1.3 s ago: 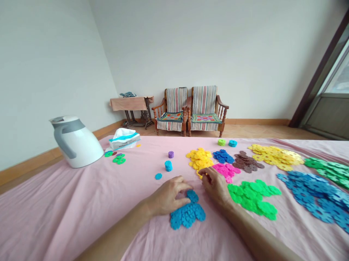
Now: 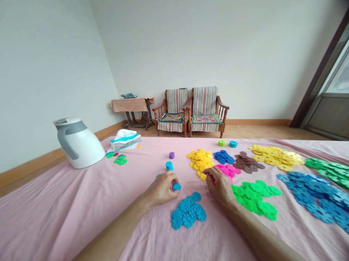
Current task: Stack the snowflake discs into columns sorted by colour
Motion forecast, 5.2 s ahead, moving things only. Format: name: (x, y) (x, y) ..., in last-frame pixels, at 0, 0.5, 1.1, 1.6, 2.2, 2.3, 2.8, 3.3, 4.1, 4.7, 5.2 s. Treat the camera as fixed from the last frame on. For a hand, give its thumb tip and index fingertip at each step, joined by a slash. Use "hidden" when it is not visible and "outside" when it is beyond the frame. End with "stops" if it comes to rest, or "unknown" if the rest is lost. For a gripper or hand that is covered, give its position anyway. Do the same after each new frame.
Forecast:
blue snowflake disc: (177, 187) (159, 176) (158, 176) (159, 176) (160, 176) (159, 175) (159, 176) (159, 174) (157, 176) stops
left hand: (176, 191)/(178, 188) (158, 179)/(160, 176) (156, 181)/(160, 176) (158, 180)/(161, 175) (158, 180)/(162, 174) (158, 180)/(162, 174) (157, 180)/(161, 175) (157, 178)/(160, 174) (157, 174)/(158, 169) (176, 225)/(178, 217) (175, 218)/(176, 207)
right hand: (209, 176)/(203, 175) (207, 177)/(202, 176) (206, 178)/(200, 178) (206, 179)/(200, 179) (206, 179)/(199, 178) (206, 179)/(200, 178) (205, 180)/(198, 179) (206, 180)/(198, 178) (205, 181)/(198, 180) (202, 174)/(197, 173) (200, 177)/(194, 175)

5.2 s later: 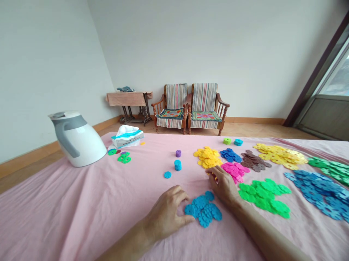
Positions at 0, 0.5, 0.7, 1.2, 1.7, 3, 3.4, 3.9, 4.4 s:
blue snowflake disc: (189, 210) (186, 202) (183, 197) (167, 172) (167, 173) (168, 174) hidden hidden hidden
blue snowflake disc: hidden hidden (185, 202) (185, 202) (185, 202) (185, 201) (168, 173) stops
left hand: (191, 218)/(192, 207) (187, 210)/(192, 206) (183, 205)/(189, 195) (166, 174)/(170, 171) (166, 176)/(170, 173) (185, 208)/(189, 203) (168, 177)/(172, 170) (167, 177)/(171, 173) (200, 217)/(202, 198)

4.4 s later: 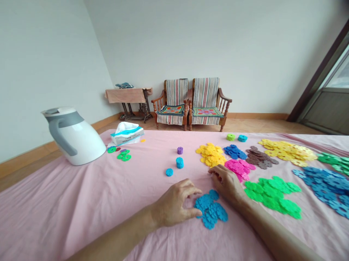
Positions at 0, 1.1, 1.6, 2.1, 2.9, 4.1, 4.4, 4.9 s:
blue snowflake disc: hidden hidden hidden hidden (195, 207) (169, 170) stops
left hand: (204, 218)/(206, 197) (170, 173)/(170, 167) (171, 175)/(172, 170) (191, 202)/(191, 191) (203, 218)/(203, 203) (170, 174)/(171, 171) (170, 175)/(171, 171) (182, 191)/(186, 186)

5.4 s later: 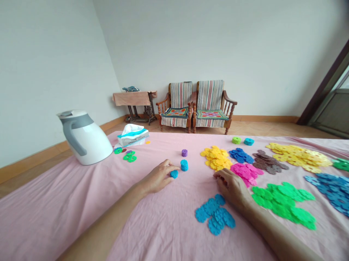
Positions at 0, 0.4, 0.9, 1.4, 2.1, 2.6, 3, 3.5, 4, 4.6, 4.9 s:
blue snowflake disc: hidden hidden hidden hidden hidden hidden (200, 213) (198, 212) (195, 209) (171, 168) (173, 171)
left hand: (172, 179)/(183, 171) (174, 178)/(182, 175) (174, 179)/(182, 174) (179, 181)/(183, 171) (178, 176)/(182, 173) (173, 165)/(174, 165) (204, 235)/(204, 214) (203, 225)/(203, 213) (197, 221)/(199, 209) (172, 172)/(173, 168) (172, 175)/(175, 170)

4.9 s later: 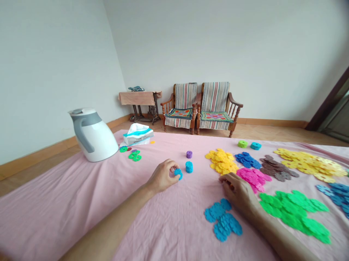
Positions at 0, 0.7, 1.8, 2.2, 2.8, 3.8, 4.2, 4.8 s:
blue snowflake disc: hidden hidden hidden hidden (213, 209) (180, 172) stops
left hand: (177, 176)/(180, 171) (179, 178)/(182, 174) (185, 190)/(193, 198) (188, 192)/(196, 200) (216, 221)/(219, 211) (179, 175)/(181, 172) (180, 177)/(182, 171) (181, 179)/(184, 174)

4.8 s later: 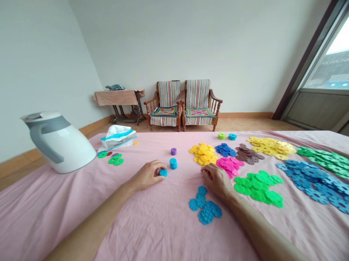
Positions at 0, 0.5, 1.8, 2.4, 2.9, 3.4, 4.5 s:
blue snowflake disc: (194, 204) (194, 204) (161, 169) (164, 171) stops
left hand: (165, 177)/(168, 172) (165, 177)/(169, 171) (161, 171)/(162, 167) (159, 177)/(160, 171) (161, 176)/(160, 175) (161, 176)/(160, 176) (180, 195)/(184, 193)
right hand: (206, 172)/(202, 175) (206, 173)/(202, 175) (205, 172)/(202, 175) (205, 173)/(199, 172) (176, 180)/(169, 179) (174, 180)/(168, 180) (219, 166)/(213, 164)

